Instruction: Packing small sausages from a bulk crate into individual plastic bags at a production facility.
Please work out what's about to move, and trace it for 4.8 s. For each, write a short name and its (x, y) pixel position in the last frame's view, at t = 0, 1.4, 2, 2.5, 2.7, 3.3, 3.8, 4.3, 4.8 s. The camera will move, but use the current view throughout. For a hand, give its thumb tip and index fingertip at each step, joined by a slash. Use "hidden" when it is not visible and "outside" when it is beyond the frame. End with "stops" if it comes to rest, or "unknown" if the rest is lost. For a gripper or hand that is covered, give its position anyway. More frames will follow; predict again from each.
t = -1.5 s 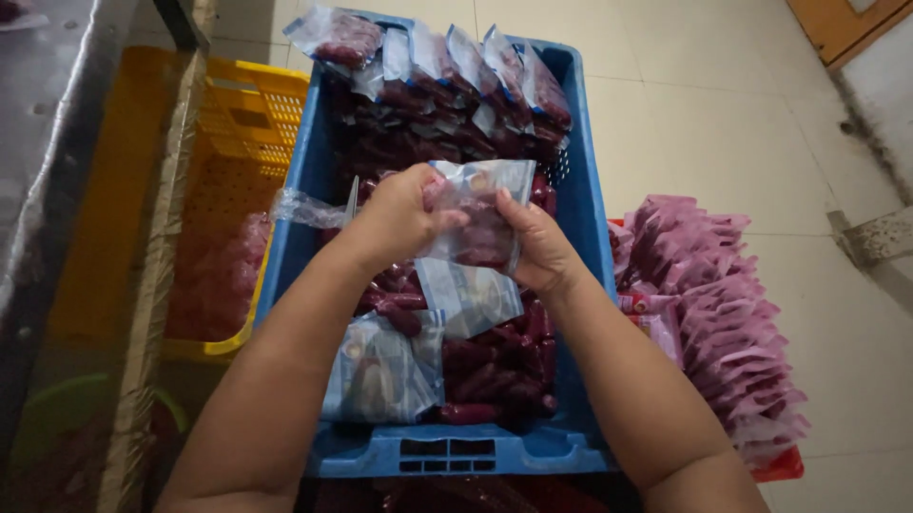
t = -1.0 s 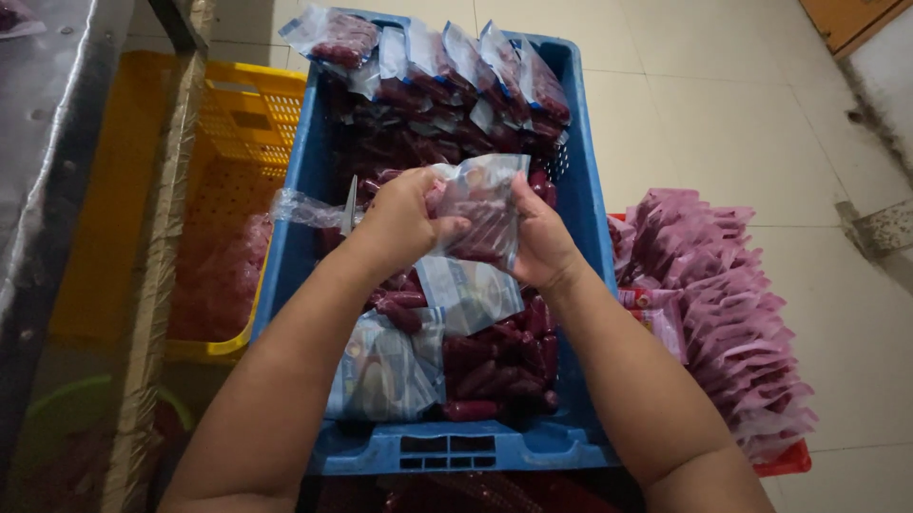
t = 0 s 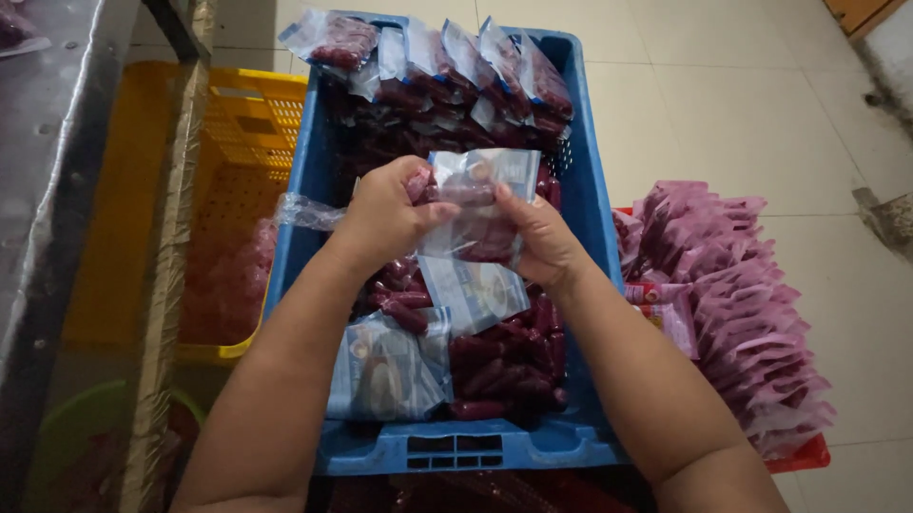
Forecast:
clear and blue printed plastic bag: (479, 204) (484, 204) (508, 175) (509, 181) (501, 184) (477, 221) (513, 175) (498, 185) (497, 184)
small dark red sausage: hidden hidden (403, 178) (412, 170) (422, 172) (458, 190) (529, 155) (514, 168) (511, 167)
left hand: (454, 210)/(438, 186) (455, 188)/(438, 196) (385, 208)/(390, 202) (403, 194)/(401, 171) (415, 187)/(415, 160) (448, 201)/(438, 194) (381, 170)/(383, 158) (396, 235)/(391, 210) (412, 228)/(396, 200)
right hand: (499, 190)/(482, 190) (499, 189)/(482, 194) (559, 154)/(505, 162) (558, 149)/(508, 157) (550, 151)/(501, 161) (494, 189)/(470, 196) (567, 146)/(524, 147) (571, 148)/(509, 155) (552, 153)/(502, 156)

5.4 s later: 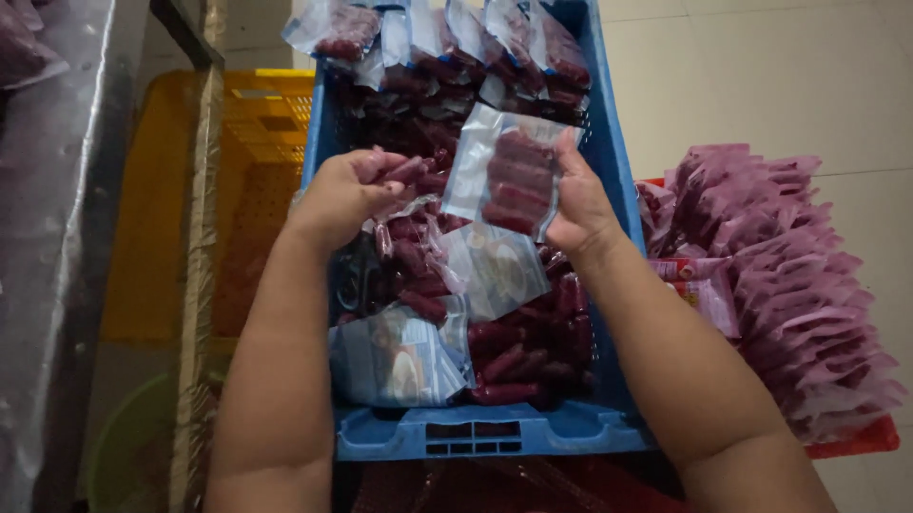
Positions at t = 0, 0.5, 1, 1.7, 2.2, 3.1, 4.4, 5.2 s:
clear and blue printed plastic bag: (508, 171) (488, 195) (487, 214) (545, 148) (546, 142) (556, 146) (548, 142) (534, 142)
crumpled clear plastic casing strip: (300, 204) (300, 204) (300, 204) (300, 204) (321, 206) (356, 220) (252, 158) (290, 239)
small dark red sausage: (402, 172) (454, 181) (469, 188) hidden hidden hidden hidden hidden
left hand: (408, 189)/(409, 165) (449, 197)/(440, 177) (473, 195)/(455, 196) (421, 214)/(411, 193) (398, 189)/(393, 187) (444, 280)/(444, 225) (241, 84)/(227, 108) (294, 207)/(267, 208)
right hand: (569, 130)/(513, 140) (545, 138)/(482, 158) (493, 174)/(479, 182) (608, 119)/(561, 113) (605, 117)/(568, 112) (612, 115)/(571, 108) (603, 119)/(570, 112) (598, 125)/(572, 125)

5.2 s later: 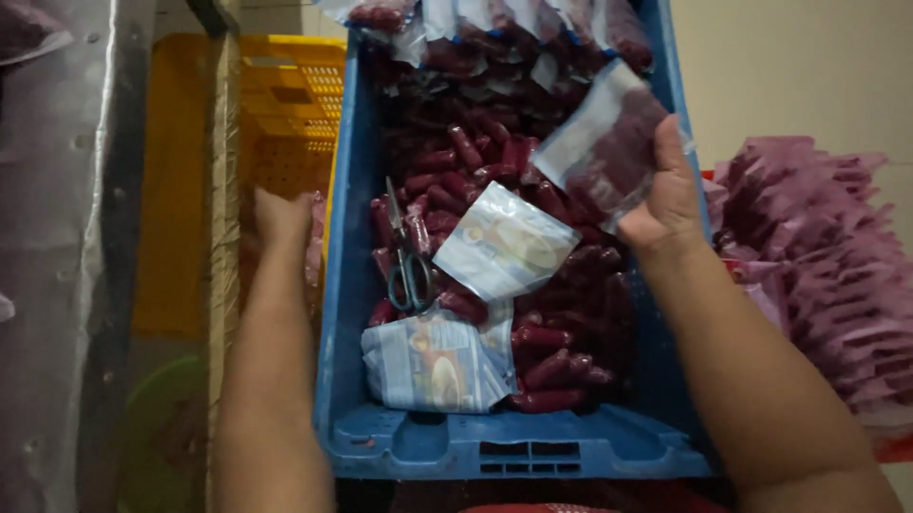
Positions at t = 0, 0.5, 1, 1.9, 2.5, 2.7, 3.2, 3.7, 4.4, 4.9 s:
clear and blue printed plastic bag: (606, 143) (587, 154) (585, 162) (558, 170) outside outside outside stops
clear and blue printed plastic bag: (505, 242) (505, 242) (505, 242) (505, 242) (505, 242) (505, 242) (500, 234) (573, 189) (601, 150) (605, 161)
left hand: (312, 190)/(283, 190) (513, 124)/(472, 88) (565, 127)/(561, 120) (514, 185)/(509, 172) outside outside (490, 205)/(502, 155) (547, 195)/(566, 183) (583, 186)/(556, 170) (440, 249)/(466, 224)
right hand: (669, 121)/(637, 119) (640, 130)/(587, 122) (665, 119)/(578, 123) (565, 147)/(551, 144) (569, 171)/(572, 149) (548, 197)/(549, 178) (540, 224)/(535, 205) (633, 121)/(550, 175) (581, 159)/(600, 171) (617, 146)/(634, 82)

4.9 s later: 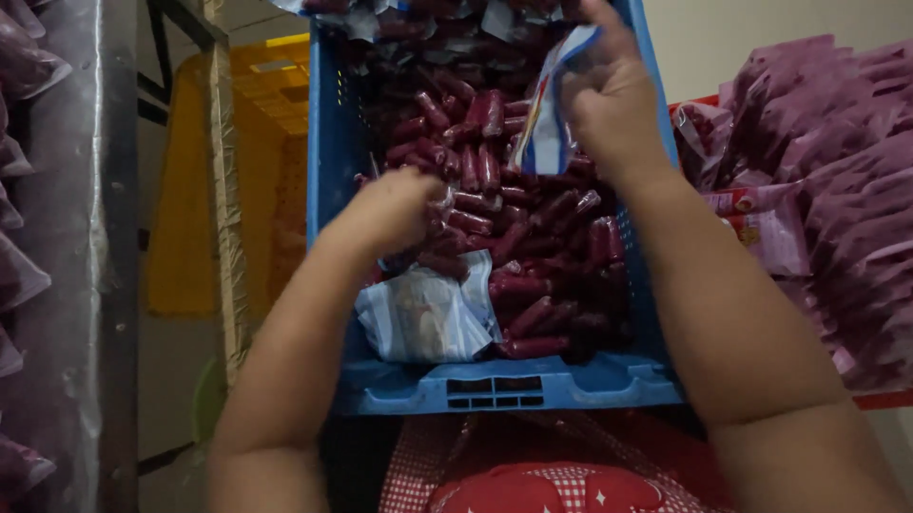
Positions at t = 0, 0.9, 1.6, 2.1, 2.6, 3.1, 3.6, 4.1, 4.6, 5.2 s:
clear and blue printed plastic bag: (553, 103) (515, 161) (477, 156) (467, 140) (464, 143) (456, 141) (467, 148) (467, 158) (478, 160) (493, 153)
small dark red sausage: hidden (490, 180) (497, 186) (483, 158) (479, 151) (472, 150) (465, 156) (469, 170) hidden hidden
left hand: (420, 217)/(445, 190) (486, 182)/(487, 176) (443, 195)/(473, 155) (458, 194)/(469, 167) (448, 178)/(457, 170) (447, 197)/(452, 170) (452, 195)/(449, 172) (453, 194)/(458, 174) (465, 190)/(462, 187) (464, 178)/(451, 171)
right hand: (570, 84)/(572, 12) (490, 140)/(477, 134) (524, 95)/(520, 70) (461, 151)/(469, 150) (464, 138)/(461, 152) (458, 173)/(458, 148) (468, 180)/(466, 162) (466, 203)/(461, 170) (461, 190)/(464, 170) (454, 184)/(466, 160)

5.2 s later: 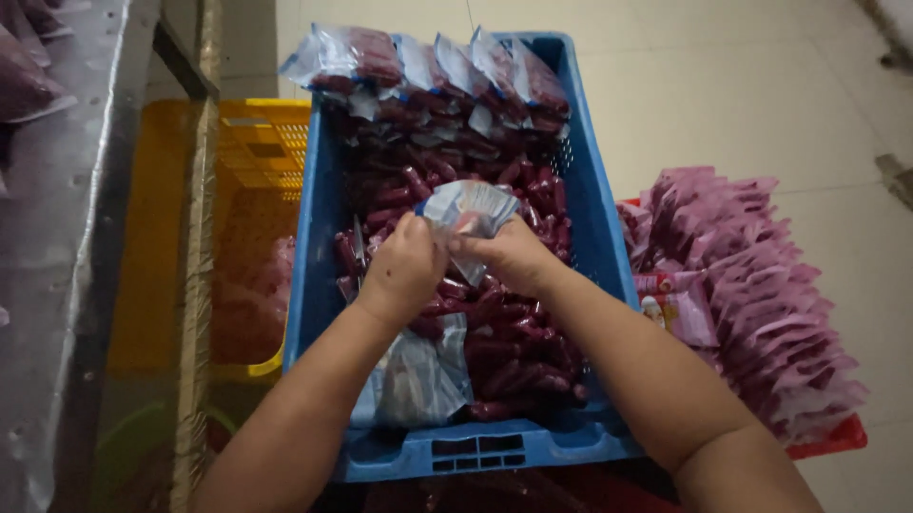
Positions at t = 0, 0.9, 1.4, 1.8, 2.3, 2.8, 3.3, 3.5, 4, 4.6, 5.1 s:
clear and blue printed plastic bag: (468, 222) (468, 258) (459, 227) (451, 241) (462, 234) (463, 228) (488, 206) (500, 200) (492, 183) (486, 185) (473, 217)
small dark red sausage: hidden hidden hidden hidden hidden hidden hidden hidden hidden (367, 164) (441, 222)
left hand: (439, 242)/(427, 234) (440, 269)/(434, 264) (421, 254)/(420, 250) (413, 241)/(408, 243) (427, 249)/(425, 245) (432, 244)/(425, 241) (457, 224)/(442, 223) (459, 210)/(442, 220) (382, 213)/(396, 194) (364, 167)/(357, 152) (433, 220)/(435, 212)
right hand: (437, 246)/(448, 226) (461, 277)/(459, 251) (454, 256)/(453, 231) (458, 276)/(447, 241) (457, 250)/(450, 228) (456, 237)/(457, 225) (482, 220)/(471, 196) (485, 216)/(478, 190) (490, 190)/(491, 177) (510, 170)/(486, 180) (474, 193)/(466, 196)

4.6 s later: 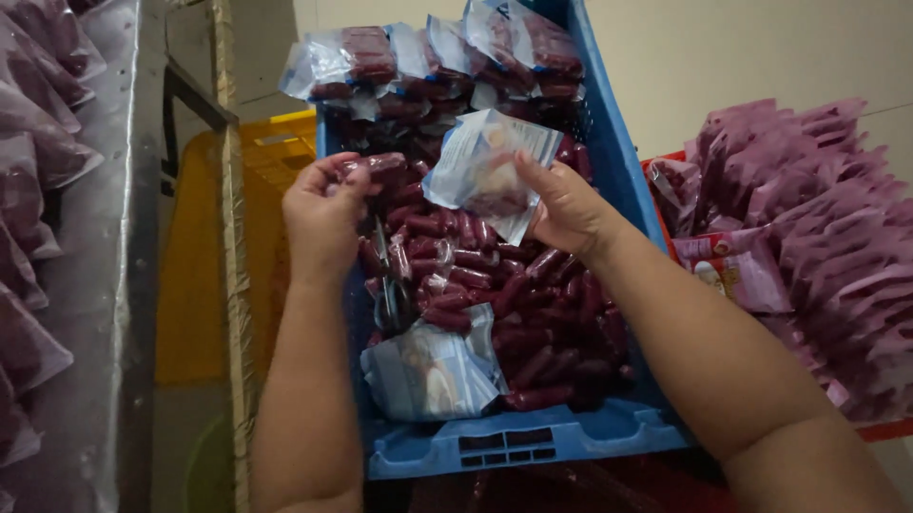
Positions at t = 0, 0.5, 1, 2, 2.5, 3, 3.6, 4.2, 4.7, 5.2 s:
clear and blue printed plastic bag: (492, 170) (486, 204) (509, 160) (505, 164) (476, 205) (497, 187) (516, 157) (490, 192) (492, 210) (550, 139)
small dark red sausage: hidden (493, 234) (513, 190) (511, 204) (492, 242) (510, 221) (520, 200) (500, 228) (495, 249) hidden
small dark red sausage: (374, 167) (455, 214) (507, 170) (510, 180) (489, 219) (505, 201) (525, 178) (501, 206) hidden hidden
small dark red sausage: hidden hidden hidden (389, 190) (441, 204) (439, 179) (530, 154) (501, 183) hidden hidden
small dark red sausage: hidden hidden hidden hidden hidden hidden (412, 193) (437, 175) (461, 194) (567, 112)
left hand: (371, 171)/(363, 156) (448, 212)/(447, 205) (415, 200)/(405, 183) (404, 198)/(400, 176) (451, 191)/(434, 185) (443, 193)/(429, 196) (418, 232)/(425, 214) (423, 170)/(414, 168) (453, 187)/(447, 192) (465, 205)/(466, 202)
right hand: (514, 149)/(493, 164) (481, 180)/(475, 183) (542, 127)/(510, 141) (558, 122)/(500, 135) (496, 168)/(471, 179) (503, 161)/(488, 169) (576, 111)/(513, 124) (527, 146)/(478, 161) (493, 170)/(481, 177) (627, 93)/(562, 99)

